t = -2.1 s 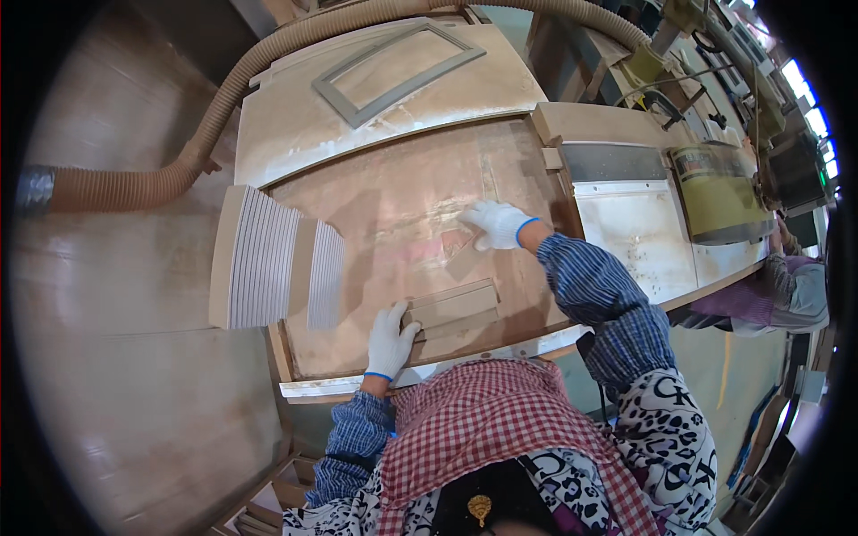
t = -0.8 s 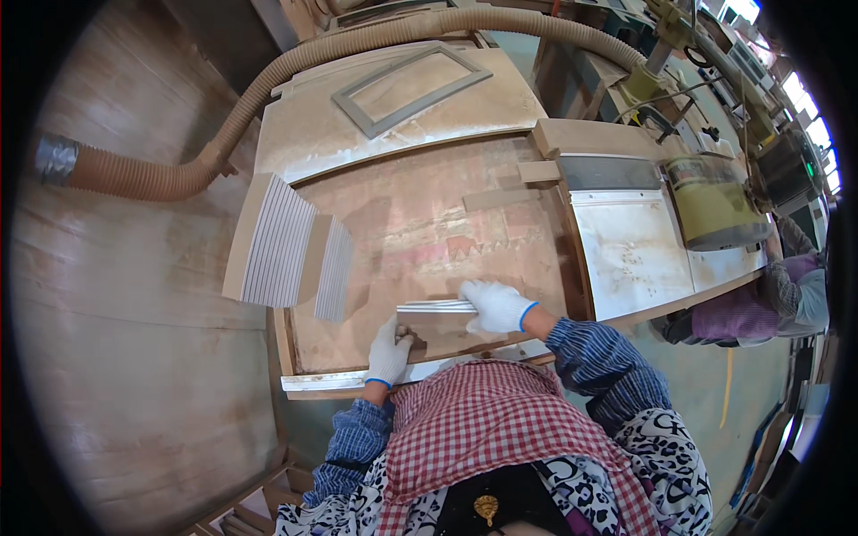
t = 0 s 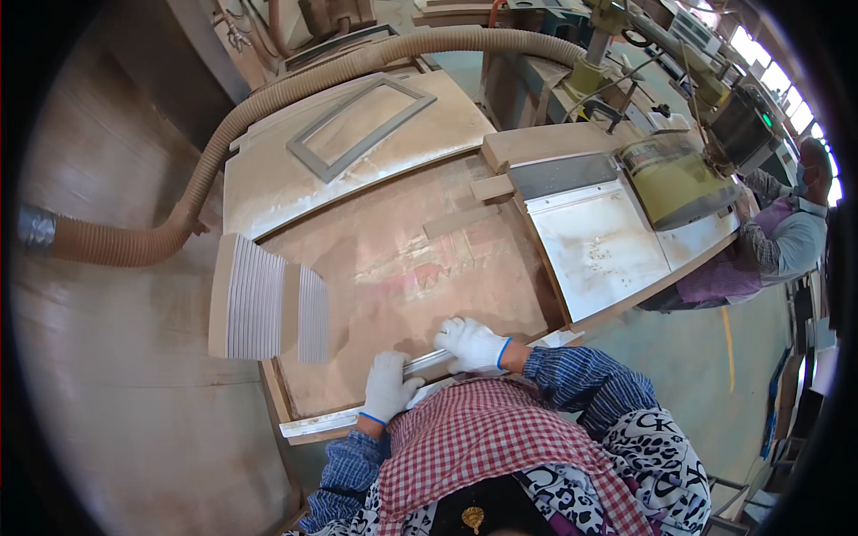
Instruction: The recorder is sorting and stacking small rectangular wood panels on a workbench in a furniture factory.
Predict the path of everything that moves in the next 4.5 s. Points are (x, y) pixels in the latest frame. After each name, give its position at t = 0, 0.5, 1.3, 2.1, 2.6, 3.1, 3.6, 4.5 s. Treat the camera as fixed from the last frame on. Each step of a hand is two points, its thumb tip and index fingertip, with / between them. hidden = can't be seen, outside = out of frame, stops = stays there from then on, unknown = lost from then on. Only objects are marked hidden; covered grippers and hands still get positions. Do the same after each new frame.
large bundle of white-edged wood panels: (429, 363) (440, 338) (433, 366) (435, 363) (438, 360) (440, 365) (438, 367) (441, 376)
left hand: (421, 383)/(409, 356) (424, 352)/(411, 328) (402, 335)/(402, 325) (396, 347)/(392, 335) (385, 340)/(380, 328) (407, 349)/(402, 331) (404, 358)/(398, 341) (426, 387)/(418, 366)
right hand: (452, 366)/(445, 346) (470, 354)/(461, 333) (473, 367)/(465, 354) (462, 343)/(460, 341) (459, 318)/(463, 322) (471, 331)/(476, 319) (470, 356)/(469, 348) (457, 243)/(446, 208)

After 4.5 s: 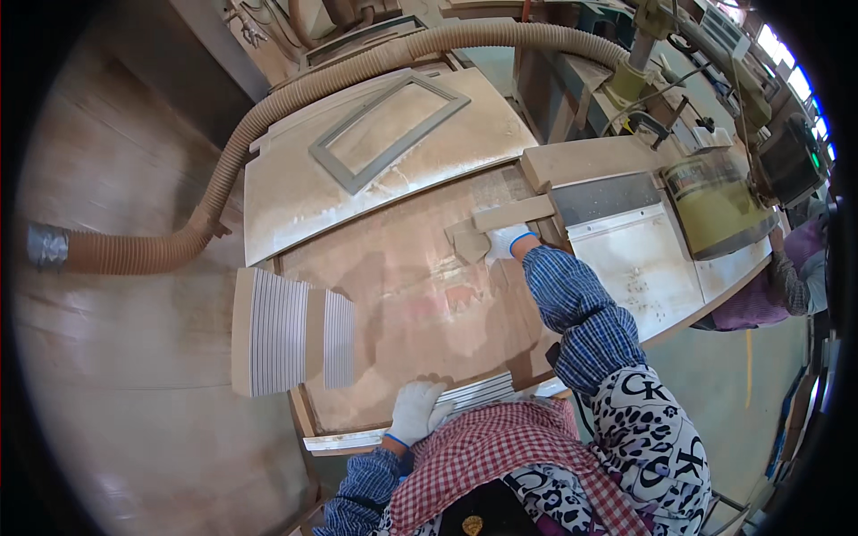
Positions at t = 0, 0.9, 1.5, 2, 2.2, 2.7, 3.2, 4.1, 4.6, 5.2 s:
large bundle of white-edged wood panels: (466, 397) (469, 385) (471, 384) (470, 383) (470, 383) (466, 385) (465, 374) stops
small rectangular wood panel: (485, 241) (467, 322) (465, 327) (470, 339) (461, 338) (450, 347) hidden hidden hidden hidden
right hand: (490, 259)/(480, 221) (495, 335)/(501, 306) (493, 338)/(498, 309) (502, 325)/(506, 299) (492, 345)/(497, 315) (482, 346)/(479, 326) (498, 339)/(496, 324) (504, 254)/(492, 230) (460, 253)/(459, 237) (461, 344)/(457, 335)

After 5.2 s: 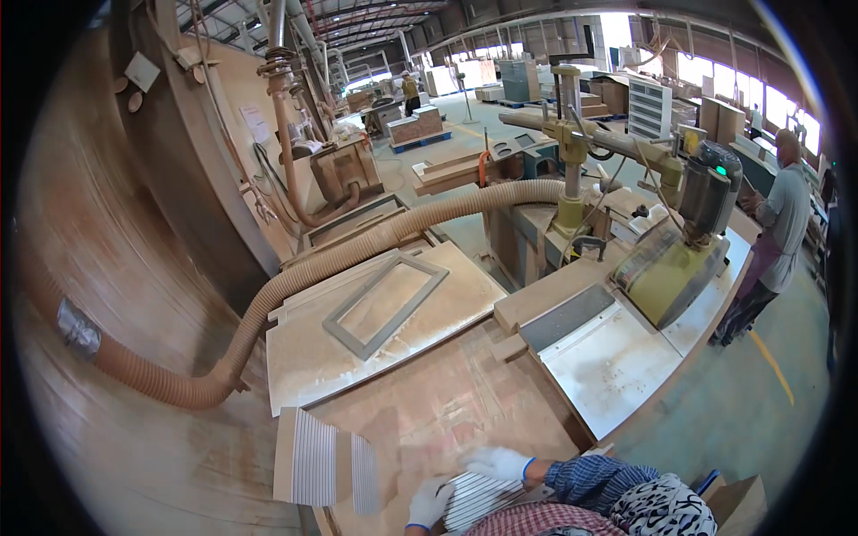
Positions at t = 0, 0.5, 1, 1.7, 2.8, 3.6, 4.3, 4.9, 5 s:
left hand: (452, 488)/(447, 480) (437, 485)/(436, 474) (452, 468)/(447, 458) (446, 490)/(440, 479) (438, 455)/(422, 442) (447, 482)/(443, 474) (453, 502)/(430, 488) (458, 487)/(439, 470) (459, 483)/(443, 465)
right hand: (473, 470)/(468, 465) (491, 462)/(485, 447) (485, 453)/(482, 441) (498, 458)/(497, 446) (464, 405)/(465, 406) (524, 456)/(524, 448) (527, 463)/(526, 442) (524, 463)/(532, 452) (525, 465)/(536, 457)

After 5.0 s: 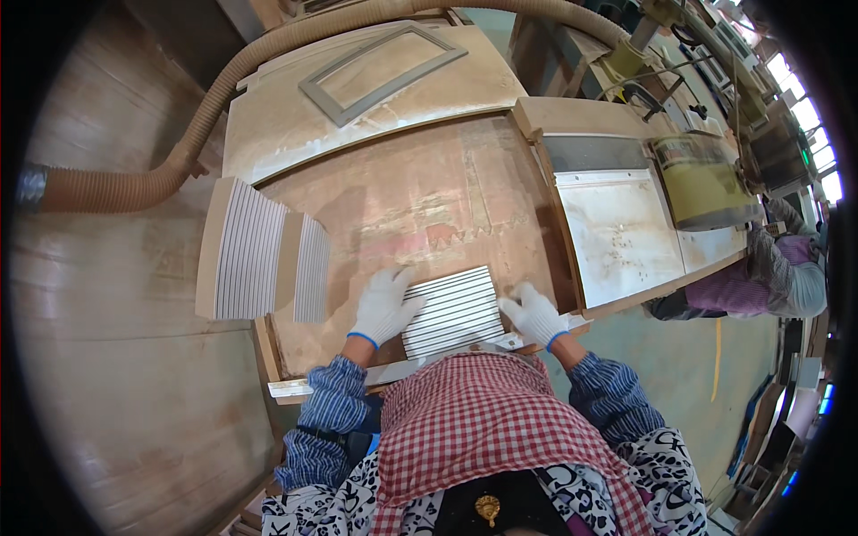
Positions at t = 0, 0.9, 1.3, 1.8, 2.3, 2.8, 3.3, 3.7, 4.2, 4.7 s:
large bundle of white-edged wood panels: (450, 312) (410, 282) (439, 281) (456, 270) (444, 277) (446, 273) (306, 251) (279, 254) (275, 251) (272, 248)
left hand: (422, 299)/(409, 270) (388, 285)/(378, 279) (420, 296)/(414, 276) (456, 290)/(422, 273) (451, 326)/(450, 327) (467, 329)/(440, 320) (320, 313)/(293, 298) (261, 296)/(281, 298) (279, 303)/(264, 295) (245, 307)/(264, 296)
right hand: (500, 301)/(512, 296) (441, 272)/(440, 262) (466, 269)/(458, 264) (475, 202)/(468, 213) (438, 217)/(428, 227) (450, 219)/(440, 234) (306, 160)/(300, 189) (274, 159)/(279, 192) (271, 150)/(281, 188) (304, 169)/(317, 171)

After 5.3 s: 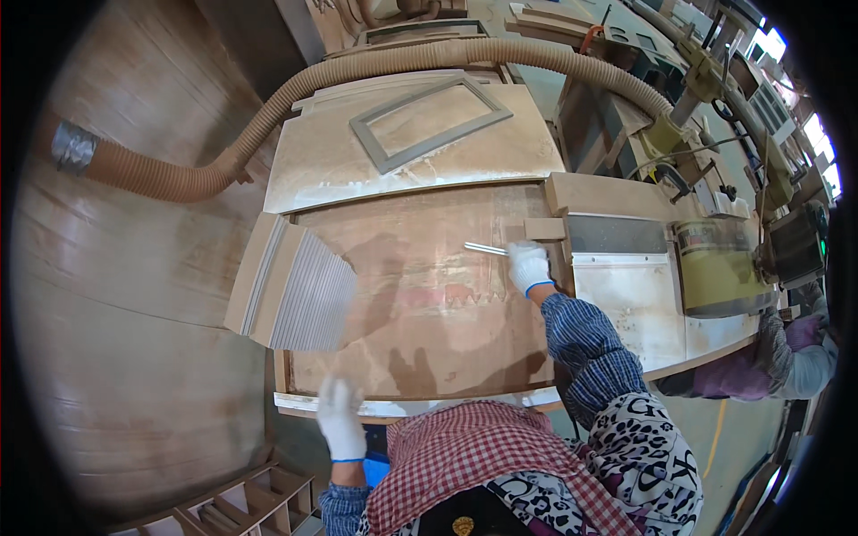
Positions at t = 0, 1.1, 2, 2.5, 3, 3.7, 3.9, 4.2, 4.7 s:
bundle of white-edged wood panels: (499, 251) (456, 367) (456, 382) stops
left hand: (339, 385)/(334, 373) (433, 385)/(434, 365) (419, 387)/(420, 369) (417, 387)/(415, 359) unknown
right hand: (512, 263)/(510, 250) (423, 339)/(416, 313) (511, 246)/(505, 230) (439, 363)/(431, 352) (517, 247)/(515, 237) (449, 318)/(443, 309) (520, 234)/(517, 223) (447, 283)/(443, 264) (441, 319)/(443, 314)

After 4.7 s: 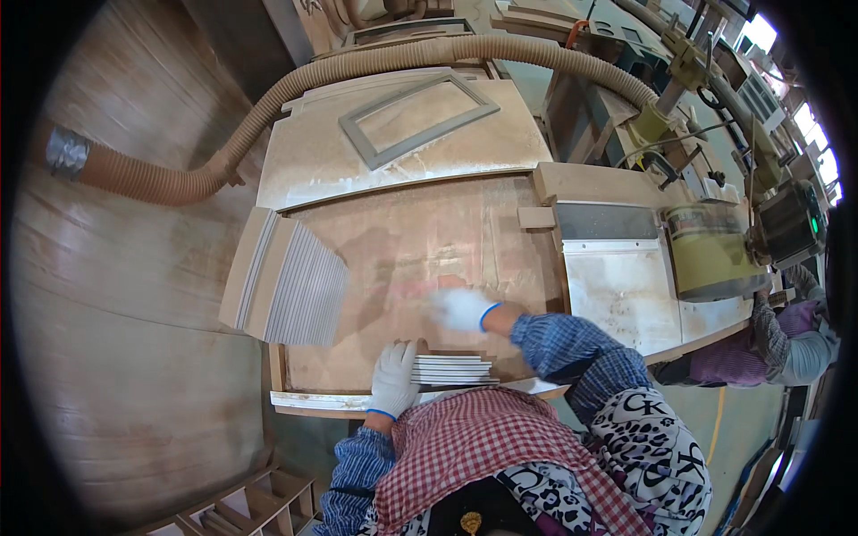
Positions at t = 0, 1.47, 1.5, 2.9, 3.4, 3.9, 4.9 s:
bundle of white-edged wood panels: (449, 370) (433, 351) (434, 349) (441, 340) stops
thin bundle of white-edged wood panels: hidden hidden hidden (456, 368) (381, 400) (273, 292) (262, 270)
left hand: (412, 376)/(410, 342) (429, 362)/(417, 329) (429, 362)/(416, 327) (422, 380)/(410, 367) (376, 409)/(354, 390) (232, 270)/(225, 252) (271, 324)/(245, 283)
right hand: (437, 311)/(438, 306) (450, 371)/(440, 329) (451, 367)/(441, 327) (498, 361)/(508, 351) (422, 405)/(409, 374) (296, 278)/(302, 286) (437, 325)/(442, 318)

